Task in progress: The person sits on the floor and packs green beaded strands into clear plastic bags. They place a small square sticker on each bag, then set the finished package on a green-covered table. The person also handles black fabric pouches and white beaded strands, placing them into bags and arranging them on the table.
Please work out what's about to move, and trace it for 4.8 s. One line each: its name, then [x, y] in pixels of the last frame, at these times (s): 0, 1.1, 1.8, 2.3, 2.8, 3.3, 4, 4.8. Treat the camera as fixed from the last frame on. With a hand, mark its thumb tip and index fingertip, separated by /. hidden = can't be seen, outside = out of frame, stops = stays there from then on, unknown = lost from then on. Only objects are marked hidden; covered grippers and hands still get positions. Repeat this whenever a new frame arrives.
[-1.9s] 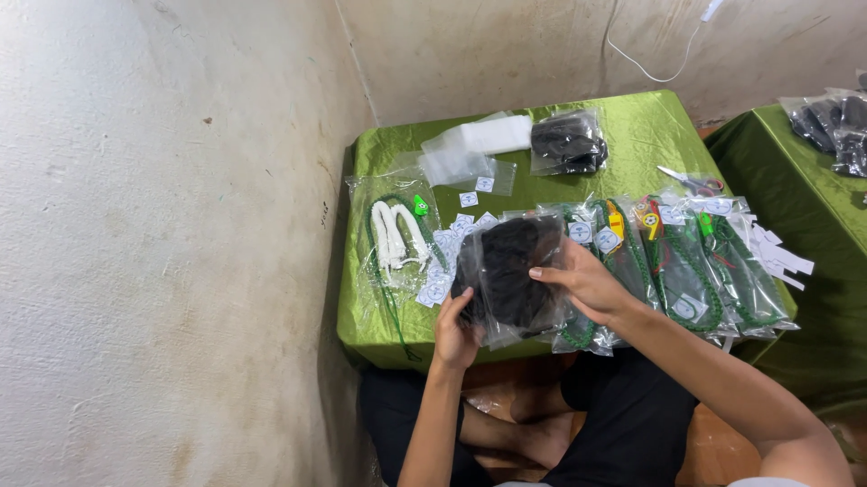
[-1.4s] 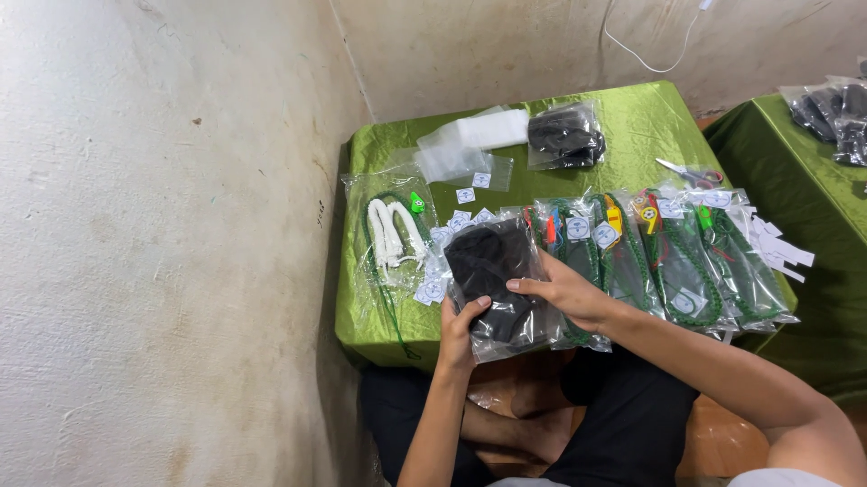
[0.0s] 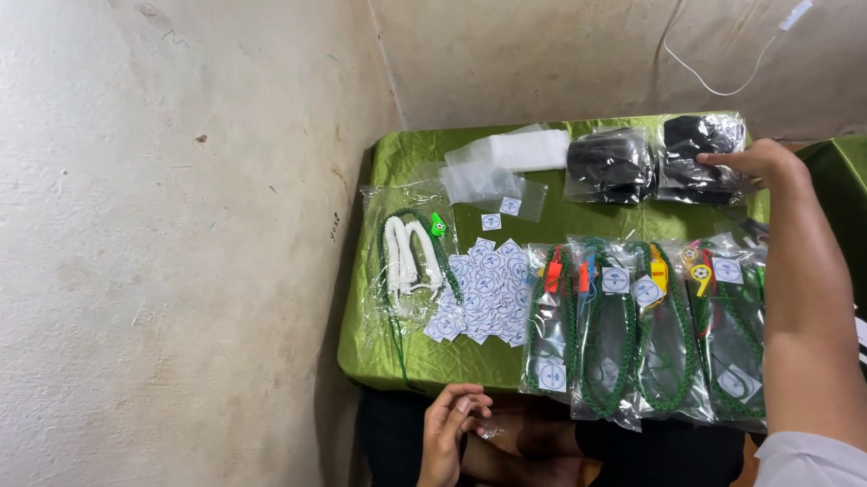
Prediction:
left hand: [467, 403]/[481, 391] [407, 321]/[401, 313] [397, 329]/[397, 318] [402, 334]/[401, 320] [411, 327]/[407, 317] [413, 324]/[408, 306] [410, 326]/[406, 313] [410, 328]/[409, 321]
right hand: [702, 162]/[741, 177] [531, 195]/[540, 176] [694, 265]/[689, 229] [693, 350]/[696, 321] [675, 361]/[682, 332] [665, 366]/[670, 337] [598, 265]/[600, 245] [527, 193]/[544, 150]

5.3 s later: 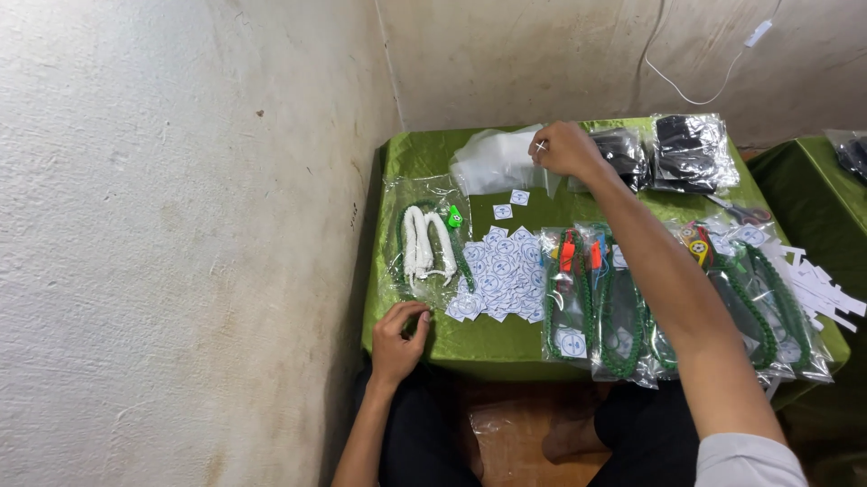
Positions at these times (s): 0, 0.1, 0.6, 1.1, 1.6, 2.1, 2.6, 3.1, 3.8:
small clear plastic bag: [522, 160] [509, 145] [459, 380] [489, 414] [479, 425] [423, 410] [415, 403] [420, 402] hidden
green braided cord: [400, 243] [400, 243] [400, 243] [400, 243] [400, 243] [400, 243] [400, 243] [403, 261] [401, 278]
left hand: [427, 314]/[429, 311] [425, 311]/[428, 308] [427, 357]/[453, 331] [456, 466]/[443, 381] [454, 406]/[450, 378] [398, 391]/[374, 368] [409, 402]/[401, 382] [396, 400]/[398, 382] [454, 356]/[442, 320]
right hand: [539, 155]/[535, 155] [536, 157]/[531, 154] [518, 361]/[497, 337] [505, 425]/[487, 388] [516, 443]/[483, 404] [513, 452]/[480, 418] [430, 340]/[422, 322] [420, 329]/[423, 326] [417, 363]/[417, 358]

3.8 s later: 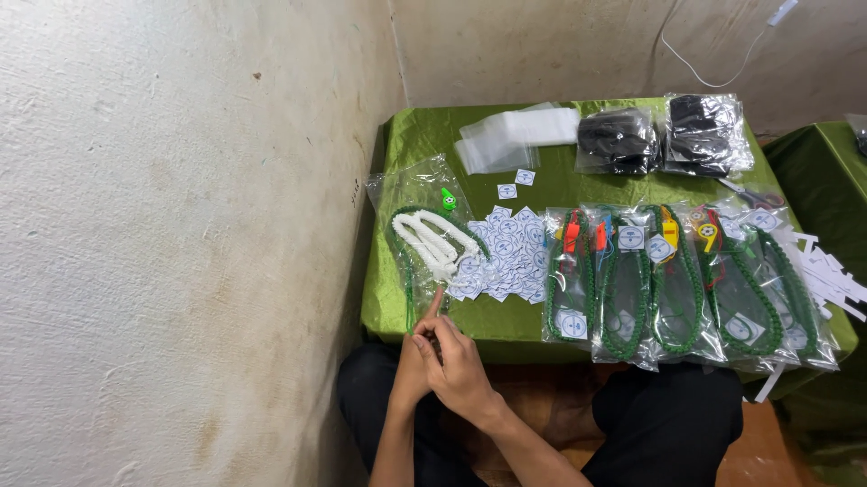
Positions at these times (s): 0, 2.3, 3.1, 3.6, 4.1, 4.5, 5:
small clear plastic bag: hidden [428, 354] [384, 295] [403, 284] [520, 374] [492, 376] [488, 387]
green braided cord: [401, 254] hidden hidden outside [589, 318] [588, 269] [553, 267]
large clear bag with white cords and green whistle: [428, 233] [409, 236] [417, 232] stops
left hand: [452, 336]/[442, 301] [460, 309]/[464, 285] [405, 247]/[382, 225] [404, 241]/[381, 214] [555, 355]/[571, 317] [534, 328]/[537, 323] [529, 335]/[541, 309]

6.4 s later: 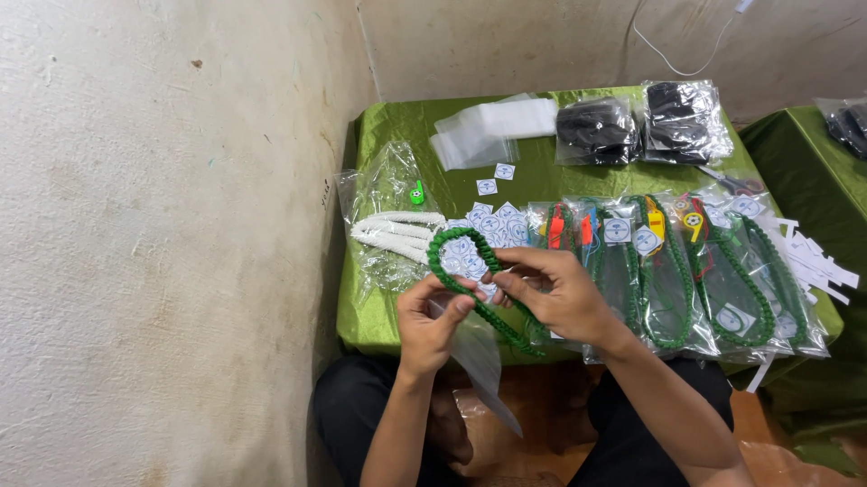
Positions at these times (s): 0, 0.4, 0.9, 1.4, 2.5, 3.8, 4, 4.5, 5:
small clear plastic bag: [478, 363] [469, 346] [460, 330] [459, 335] [499, 371] [492, 333] [494, 323] [497, 326] [493, 339]
green braided cord: [458, 235] [442, 272] [467, 248] [455, 268] [547, 267] [566, 253] [564, 253] [577, 250] [621, 278]
left hand: [476, 298]/[474, 282] [423, 265]/[424, 259] [468, 278]/[448, 246] [476, 286]/[465, 262] [536, 328]/[528, 316] [500, 298]/[500, 286] [500, 299]/[501, 292] [504, 307]/[502, 297] [511, 318]/[505, 304]
right hand: [502, 273]/[490, 252] [472, 331]/[459, 286] [485, 291]/[473, 256] [483, 319]/[462, 276] [569, 231]/[547, 219] [522, 287]/[559, 277] [522, 290]/[556, 279] [547, 272]/[564, 277] [616, 307]/[606, 251]

